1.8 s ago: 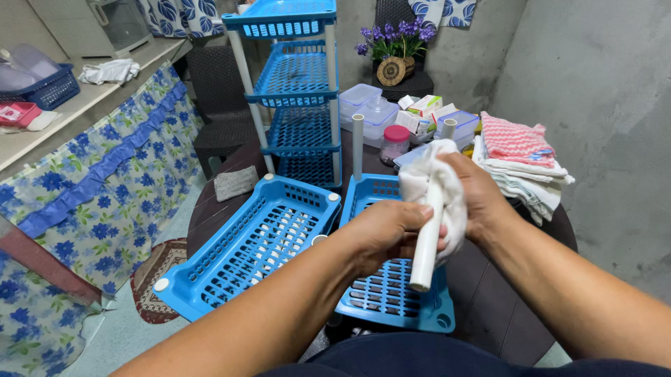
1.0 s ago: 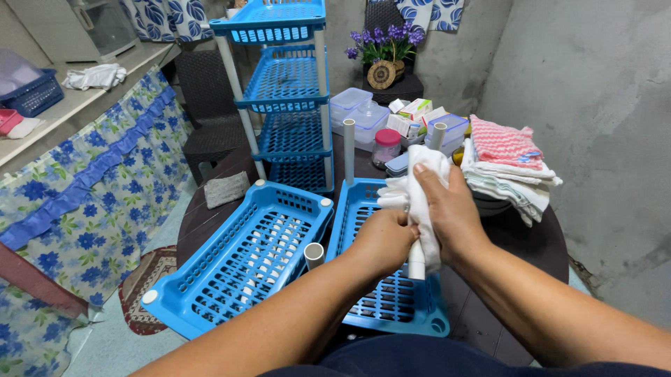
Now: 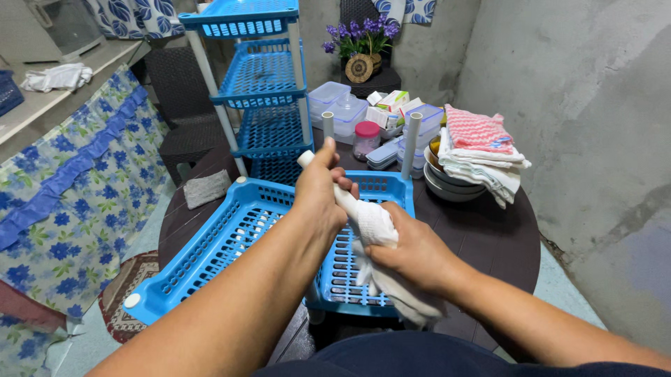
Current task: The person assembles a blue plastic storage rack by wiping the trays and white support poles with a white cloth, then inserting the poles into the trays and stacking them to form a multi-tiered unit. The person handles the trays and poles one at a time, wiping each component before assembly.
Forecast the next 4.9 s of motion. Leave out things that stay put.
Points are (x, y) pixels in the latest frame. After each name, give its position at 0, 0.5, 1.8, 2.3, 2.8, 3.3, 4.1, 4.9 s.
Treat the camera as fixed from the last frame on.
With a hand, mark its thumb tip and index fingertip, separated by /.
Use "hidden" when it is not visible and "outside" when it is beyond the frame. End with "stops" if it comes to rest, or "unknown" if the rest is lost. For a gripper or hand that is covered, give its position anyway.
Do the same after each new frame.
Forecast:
white wiping cloth: (386, 251) (388, 257) (400, 220) (405, 202) (359, 238) stops
single white support pole: (344, 197) (346, 190) (349, 206) (363, 233) (401, 236) (437, 261) (430, 263) (431, 279)
blue base tray with upright poles: (354, 257) (354, 257) (354, 257) (354, 257) (354, 257) (354, 257) (436, 267) (407, 265)
left hand: (327, 141)/(334, 159) (338, 129)/(349, 131) (349, 157)/(362, 171) (395, 177)/(394, 187) (417, 224)/(422, 218) (441, 292)/(438, 279) (432, 302)/(429, 287) (431, 333)/(420, 307)
right hand: (365, 249)/(370, 221) (367, 247)/(358, 222) (397, 181)/(383, 174) (417, 148)/(403, 152) (403, 213)/(395, 207) (446, 239)/(439, 227) (442, 252)/(431, 222) (451, 278)/(440, 255)

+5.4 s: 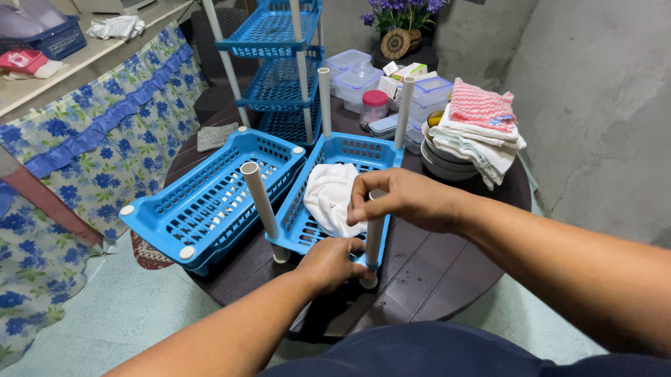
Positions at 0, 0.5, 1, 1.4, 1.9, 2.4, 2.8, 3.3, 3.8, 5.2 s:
single white support pole: (374, 232) (373, 232) (370, 230) (371, 230) (389, 226) (405, 234) stops
blue base tray with upright poles: (338, 200) (339, 202) (336, 198) (334, 199) (344, 199) (359, 207) stops
blue tray with white corner caps: (218, 193) (218, 193) (218, 193) (218, 193) (218, 193) (218, 193) (234, 199) (220, 197) (236, 213) (133, 160)
left hand: (369, 278)/(366, 257) (372, 283)/(366, 255) (366, 280)/(364, 255) (367, 278)/(360, 250) (374, 261)/(370, 228) (222, 158)/(225, 154) (180, 192)/(174, 181) (182, 204)/(178, 199) (186, 218)/(186, 212) (104, 169)/(119, 173)
right hand: (358, 215)/(362, 215) (348, 190)/(362, 211) (340, 198)/(357, 217) (347, 223)/(368, 228) (362, 207)/(377, 224) (312, 144)/(317, 155) (263, 104)/(269, 114) (226, 218)/(250, 198) (265, 239)/(276, 244) (224, 215)/(255, 188)

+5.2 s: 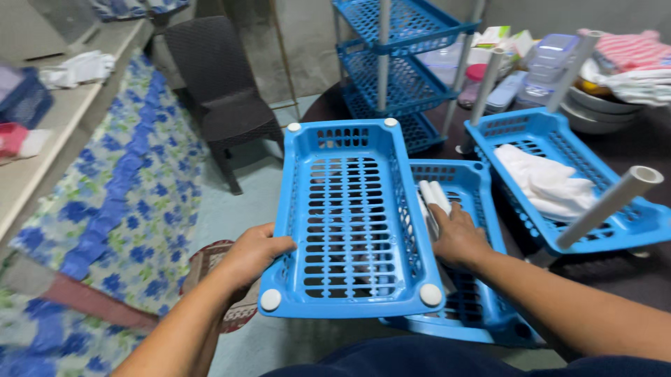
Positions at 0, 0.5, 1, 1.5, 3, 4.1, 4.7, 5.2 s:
white wiping cloth: (544, 182) (544, 182) (544, 182) (544, 182) (544, 182) (523, 172) (520, 123) (424, 188)
blue tray with white corner caps: (348, 218) (323, 225) (326, 226) (316, 227) (431, 252) hidden hidden hidden
blue tray with open corner holes: (461, 257) (461, 257) (461, 257) (452, 258) (453, 206) (466, 200) (477, 206) (463, 205)
bunch of four white poles: (437, 215) (449, 230) (417, 162) (447, 239) stops
left hand: (294, 244)/(304, 243) (273, 250)/(283, 248) (281, 246)/(290, 243) (266, 252)/(275, 247) (351, 190)/(367, 214) (397, 170)/(408, 194) (406, 162)/(425, 188) (397, 167)/(420, 187)
right hand: (419, 244)/(435, 202) (439, 237)/(452, 195) (398, 168)/(406, 159) (434, 208)/(447, 202) (506, 216)/(509, 205) (531, 202)/(531, 182) (491, 105)/(473, 63) (417, 219)/(398, 194)

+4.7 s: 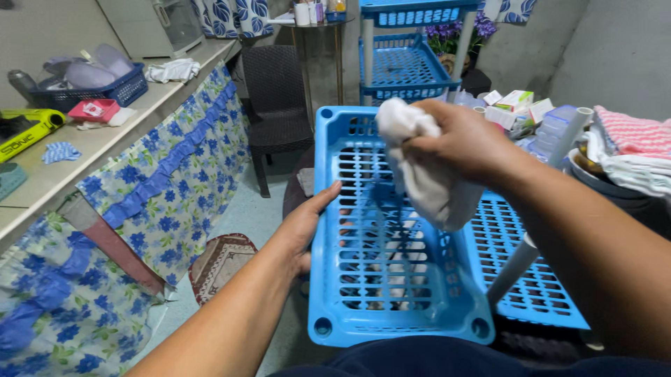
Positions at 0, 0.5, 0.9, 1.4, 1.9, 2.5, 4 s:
white wiping cloth: (425, 165) (348, 204) (363, 218) (367, 183) (360, 209) (357, 206) (356, 259)
blue tray with open corner holes: (390, 230) (367, 225) (356, 225) (366, 227) (360, 222) (356, 233) (350, 224)
left hand: (339, 180)/(356, 207) (327, 182)/(351, 204) (318, 173)/(343, 200) (341, 193)/(343, 205) (336, 189)/(344, 203) (326, 194)/(333, 207) (321, 196)/(335, 213)
right hand: (408, 147)/(407, 112) (348, 232)/(337, 207) (357, 197)/(352, 182) (372, 161)/(367, 136) (369, 208)/(368, 191) (356, 207)/(341, 177) (377, 232)/(376, 234)

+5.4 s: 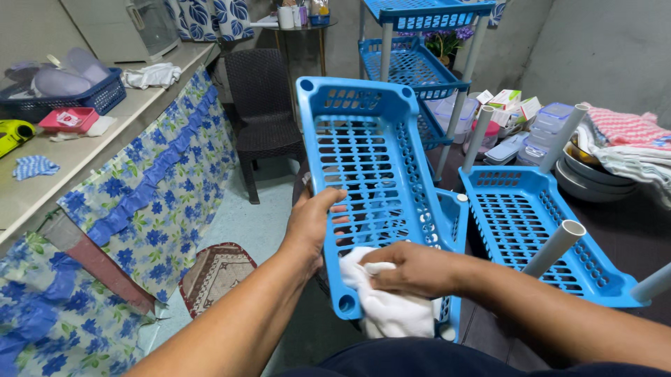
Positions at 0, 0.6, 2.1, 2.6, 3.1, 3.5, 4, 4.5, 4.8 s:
white wiping cloth: (386, 297) (331, 263) (287, 170) (321, 200) (318, 170) (325, 152) (389, 261) (356, 203) (367, 308)
blue tray with open corner holes: (367, 188) (362, 196) (331, 227) (330, 239) (325, 245) (335, 246) (306, 235) (338, 232) (327, 229)
left hand: (343, 190)/(343, 186) (279, 185)/(330, 189) (284, 225)/(276, 198) (295, 233)/(290, 216) (284, 229)/(286, 220) (305, 243)/(297, 223) (276, 239)/(268, 221) (318, 240)/(307, 203) (308, 241)/(296, 209)
right hand: (370, 286)/(355, 279) (316, 242)/(318, 199) (276, 138)/(263, 129) (327, 209)/(311, 179) (322, 144)/(309, 124) (330, 138)/(323, 102) (383, 254)/(387, 225) (363, 207)/(365, 189) (385, 320)/(375, 292)

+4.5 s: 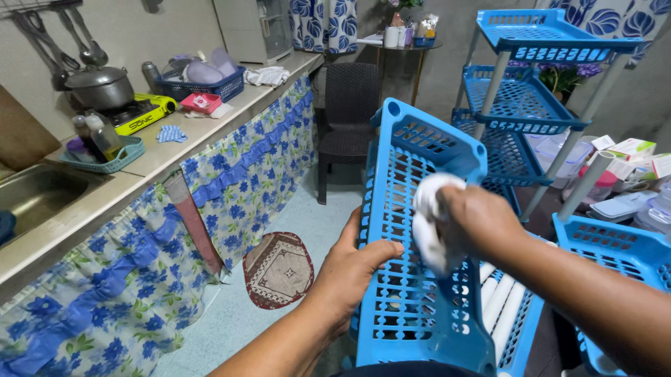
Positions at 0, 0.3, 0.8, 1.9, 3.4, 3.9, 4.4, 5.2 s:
white wiping cloth: (434, 220) (426, 326) (482, 229) (403, 235) (399, 150) (387, 189) (401, 122) (390, 197)
blue tray with open corner holes: (419, 241) (408, 236) (378, 191) (362, 209) (353, 216) (332, 227) (344, 204) (365, 201)
left hand: (399, 243)/(393, 207) (389, 242)/(381, 211) (338, 190)/(348, 190) (357, 139)/(364, 144) (353, 105)/(356, 141) (332, 130)/(331, 176) (272, 100)/(310, 135) (268, 132)/(308, 138)
right hand: (441, 225)/(447, 208) (444, 344)/(437, 313) (497, 215)/(479, 210) (402, 244)/(405, 210) (416, 163)/(406, 130) (398, 167)/(388, 141) (388, 169)/(393, 133) (396, 172)/(390, 125)

